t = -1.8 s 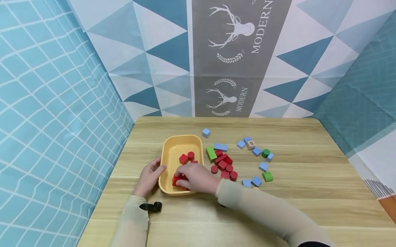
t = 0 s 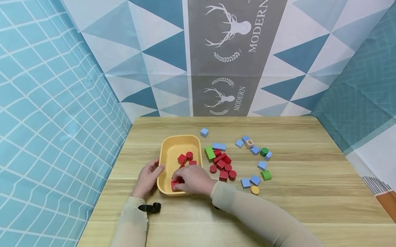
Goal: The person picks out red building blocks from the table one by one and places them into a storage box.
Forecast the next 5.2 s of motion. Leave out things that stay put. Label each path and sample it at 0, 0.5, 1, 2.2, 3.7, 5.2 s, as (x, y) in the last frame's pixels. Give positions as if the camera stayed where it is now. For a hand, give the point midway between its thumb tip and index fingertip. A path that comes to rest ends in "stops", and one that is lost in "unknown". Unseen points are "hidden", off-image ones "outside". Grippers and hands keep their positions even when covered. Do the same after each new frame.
red cylinder block: (232, 175) (232, 175) (232, 175) (233, 174) (173, 167) (175, 169)

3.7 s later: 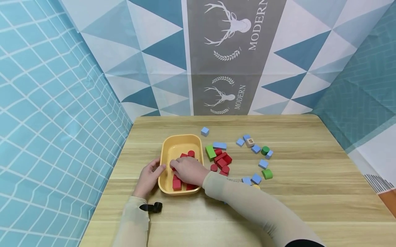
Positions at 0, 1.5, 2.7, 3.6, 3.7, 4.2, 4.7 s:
red cube block: (222, 163) (221, 164) (221, 162) (177, 158) stops
right hand: (168, 172) (217, 167) (218, 163) (173, 162) stops

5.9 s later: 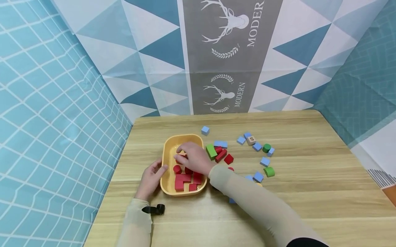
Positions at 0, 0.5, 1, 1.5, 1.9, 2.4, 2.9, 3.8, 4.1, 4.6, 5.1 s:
red cube block: (223, 177) (223, 177) (223, 175) (194, 147) (190, 148) stops
red cylinder block: (231, 169) (231, 169) hidden hidden hidden hidden hidden (231, 174) (232, 169) (178, 169) (170, 184)
right hand: (173, 157) (209, 152) (219, 178) (191, 151) (186, 151) (186, 152) (185, 153) (224, 180) (224, 173) (174, 172) (165, 183)

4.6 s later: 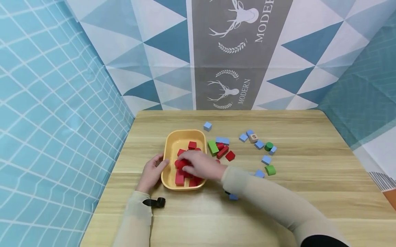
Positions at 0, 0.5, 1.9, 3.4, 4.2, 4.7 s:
red cylinder block: (180, 164) (172, 178) stops
red pentagon block: (230, 156) (230, 156) (230, 156) (230, 156) (206, 159) (193, 173)
right hand: (176, 167) (167, 178) (172, 172) (223, 156) (199, 164) (184, 181)

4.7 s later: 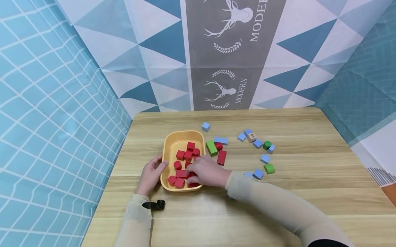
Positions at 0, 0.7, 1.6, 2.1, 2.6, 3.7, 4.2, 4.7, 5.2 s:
long red rectangular block: (222, 157) (222, 157) (222, 157) (222, 157) (222, 157) (222, 157) (222, 157) (221, 160) (189, 160)
right hand: (183, 183) (186, 178) (185, 179) (184, 179) (196, 156) (222, 184) (220, 178) (215, 165) (184, 161)

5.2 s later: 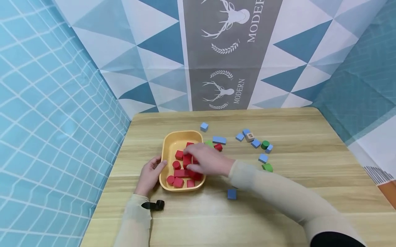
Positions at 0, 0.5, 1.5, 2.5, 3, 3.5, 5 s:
long red rectangular block: (187, 160) (172, 163) stops
right hand: (182, 161) (166, 167) (169, 170) (170, 160) (216, 138) (214, 153) (180, 149)

